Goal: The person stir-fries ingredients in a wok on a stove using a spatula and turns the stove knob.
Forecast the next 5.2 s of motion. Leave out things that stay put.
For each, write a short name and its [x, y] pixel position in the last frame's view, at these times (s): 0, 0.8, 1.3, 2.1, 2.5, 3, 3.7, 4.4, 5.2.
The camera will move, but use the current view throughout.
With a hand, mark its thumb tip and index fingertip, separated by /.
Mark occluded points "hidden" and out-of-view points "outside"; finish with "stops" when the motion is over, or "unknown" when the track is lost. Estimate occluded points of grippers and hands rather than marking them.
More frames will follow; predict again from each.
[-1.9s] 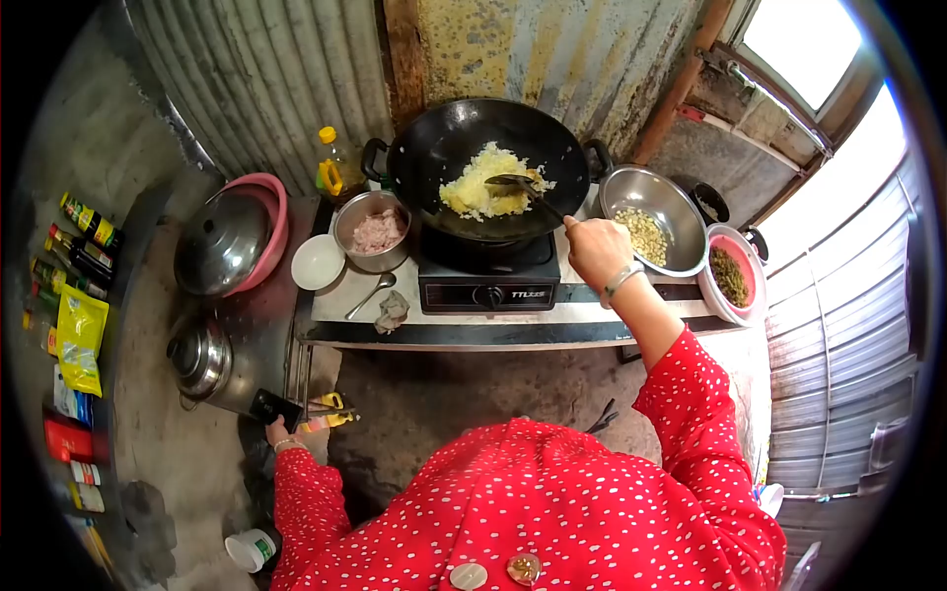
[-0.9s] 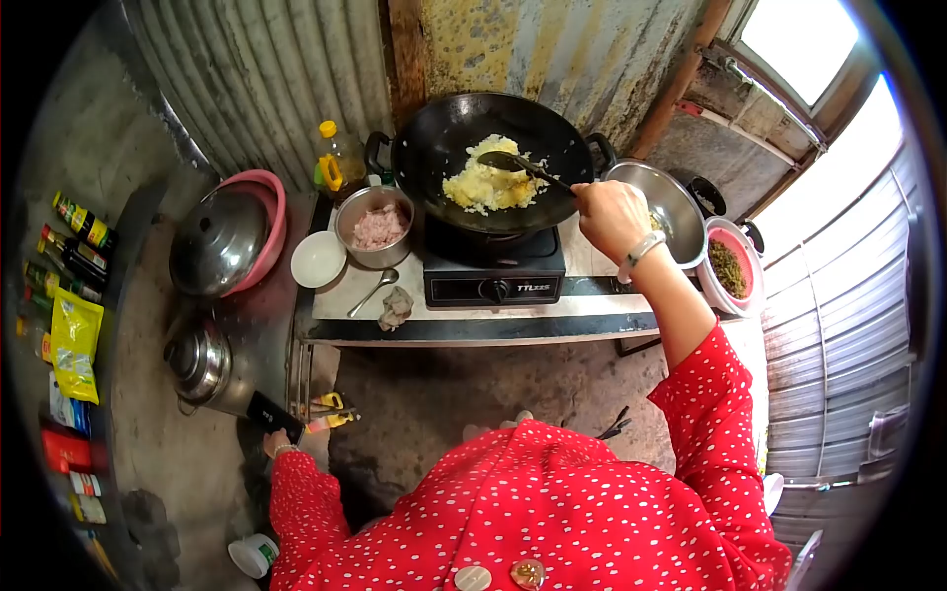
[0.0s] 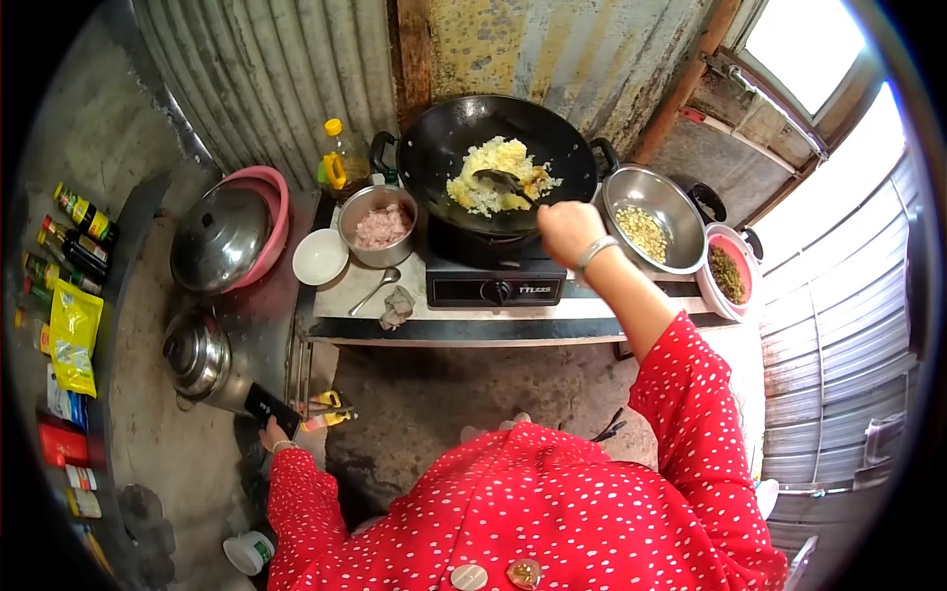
black long-handled spatula: [513, 188] [511, 171] [527, 157] [521, 145] [502, 161] [513, 157] [522, 158] [538, 110] [531, 148]
left hand: [271, 416]/[262, 428] [264, 441]/[258, 442] [411, 363]/[408, 359] [408, 399]/[409, 396] [412, 373]/[413, 370] [399, 399]/[400, 396] [401, 390]/[403, 389] [397, 397]/[398, 396] [395, 395]/[397, 394]
right hand: [550, 229]/[552, 233] [564, 184]/[564, 183] [592, 160]/[584, 155] [574, 165]/[573, 165] [527, 210]/[532, 207] [575, 186]/[573, 187] [576, 186]/[575, 184] [608, 143]/[602, 133] [621, 197]/[601, 177]

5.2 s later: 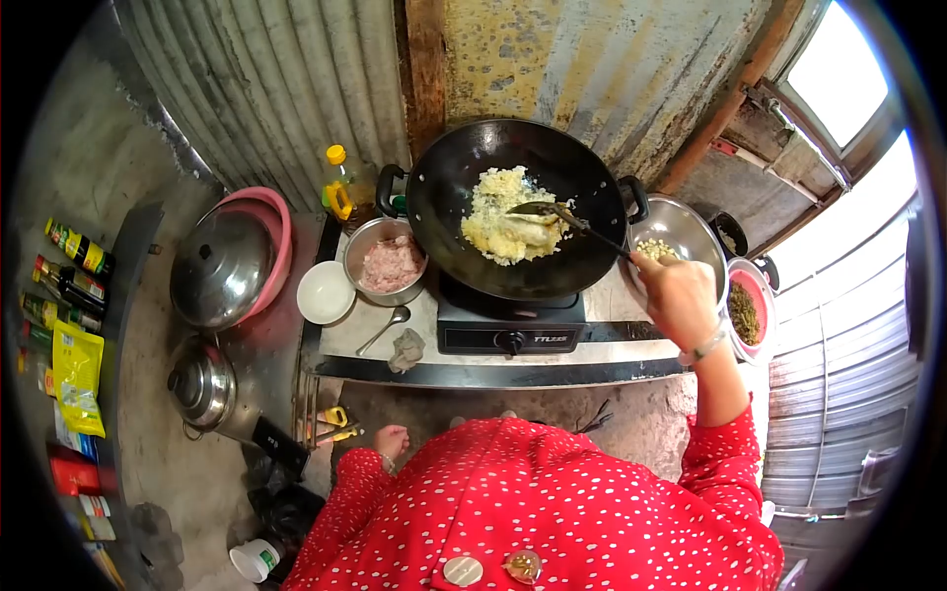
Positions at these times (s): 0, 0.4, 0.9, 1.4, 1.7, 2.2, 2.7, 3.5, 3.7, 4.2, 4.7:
black long-handled spatula: [564, 214] [556, 230] [537, 225] [540, 214] [533, 226] [547, 227] [538, 207] [537, 209] [548, 189] [542, 208] [546, 205]
right hand: [658, 283]/[640, 256] [636, 301]/[637, 284] [596, 291]/[603, 284] [597, 257]/[599, 257] [566, 289]/[569, 280] [612, 261]/[614, 257] [613, 245]/[611, 240] [609, 236]/[603, 228] [635, 228]/[625, 218] [597, 236]/[599, 238] [613, 221]/[614, 221]

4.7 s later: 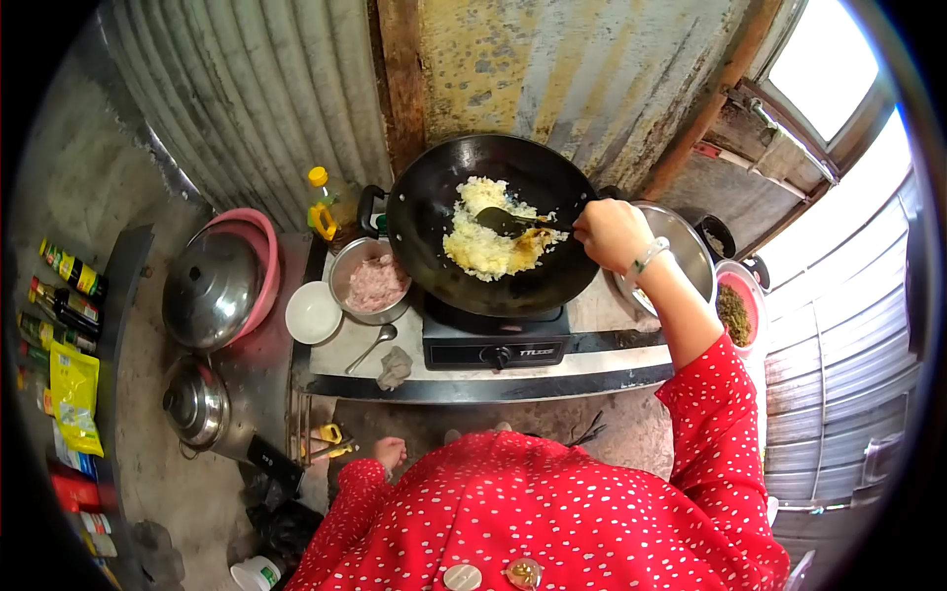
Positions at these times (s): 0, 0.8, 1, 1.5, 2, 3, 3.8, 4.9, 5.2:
black long-handled spatula: [522, 222] [505, 204] [504, 204] [499, 207] [514, 233] [534, 205] [584, 242] [579, 236] [547, 267]
right hand: [589, 235]/[591, 234] [565, 235]/[567, 236] [565, 204]/[566, 203] [543, 241]/[547, 243] [575, 270]/[580, 266] [591, 240]/[594, 238] [651, 199]/[653, 200] [646, 207]/[645, 207] [612, 270]/[605, 261]

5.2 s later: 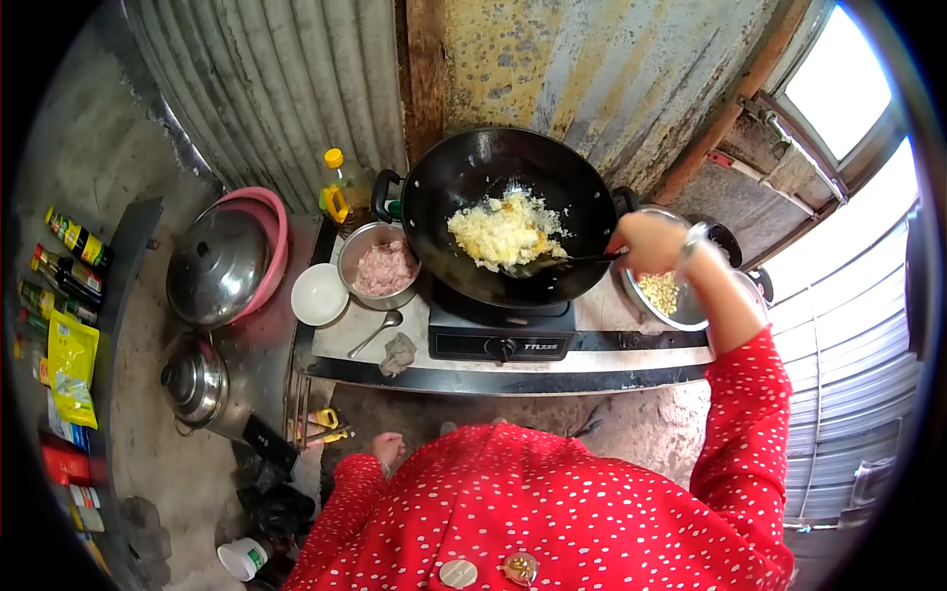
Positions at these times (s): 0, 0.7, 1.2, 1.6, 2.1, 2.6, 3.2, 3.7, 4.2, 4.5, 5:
black long-handled spatula: [559, 260] [548, 196] [519, 232] [544, 231] [528, 240] [522, 232] [542, 196] [531, 201] [541, 190] [520, 195] [528, 196]
right hand: [624, 267]/[617, 258] [629, 240]/[626, 232] [577, 254]/[576, 251] [617, 211]/[617, 211] [573, 240]/[580, 243] [577, 213]/[583, 216] [624, 194]/[629, 195] [599, 193]/[600, 191] [626, 203]/[628, 202] [592, 206]/[587, 201] [601, 209]/[599, 209]

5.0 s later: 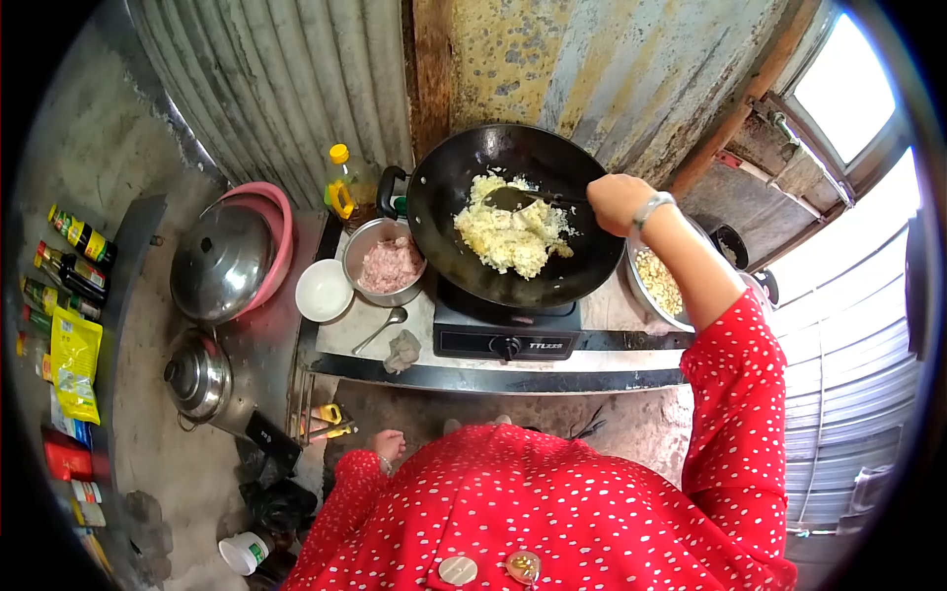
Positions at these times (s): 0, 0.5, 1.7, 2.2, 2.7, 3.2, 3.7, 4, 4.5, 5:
black long-handled spatula: [536, 195] [534, 202] [533, 199] [527, 197] [527, 207] [529, 192] [549, 238] [559, 220] [556, 239] [540, 228]
right hand: [610, 209]/[607, 209] [604, 208]/[600, 209] [587, 239]/[588, 239] [590, 247]/[580, 239] [581, 252]/[584, 254] [573, 228]/[573, 229] [639, 237]/[650, 235] [665, 230]/[660, 231] [630, 253]/[635, 247] [599, 265]/[599, 263]

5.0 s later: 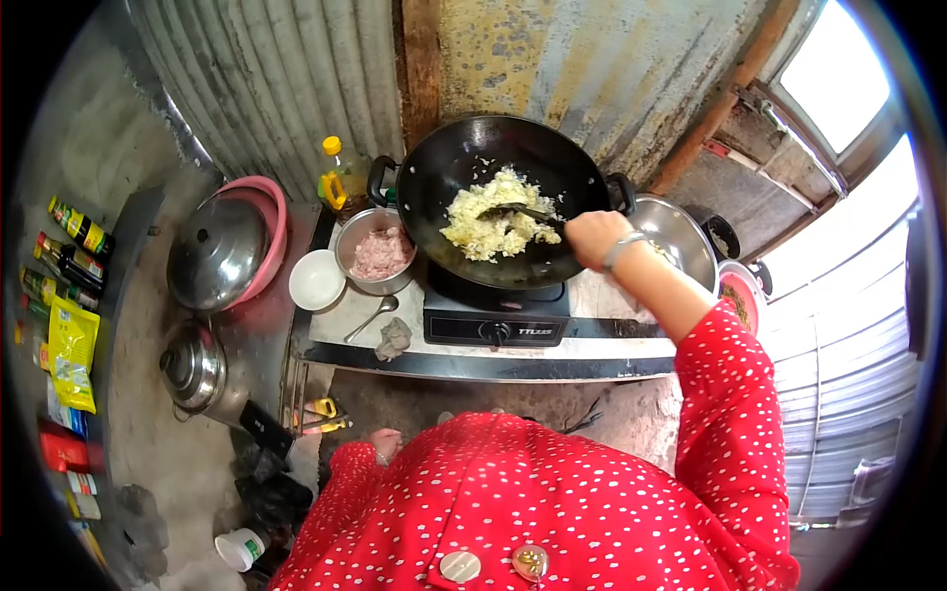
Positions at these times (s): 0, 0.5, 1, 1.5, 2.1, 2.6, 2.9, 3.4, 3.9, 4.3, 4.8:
black long-handled spatula: [524, 210] [531, 211] [520, 208] [509, 191] [498, 189] [512, 167] [500, 188] [483, 186] [494, 191] [479, 173] [500, 191]
right hand: [582, 245]/[583, 244] [592, 248]/[579, 234] [586, 229]/[584, 227] [571, 229]/[568, 226] [568, 211]/[565, 209] [587, 186]/[582, 183] [573, 207]/[571, 206] [540, 207]/[532, 198] [561, 207]/[560, 209] [535, 183]/[531, 180] [570, 213]/[571, 210]

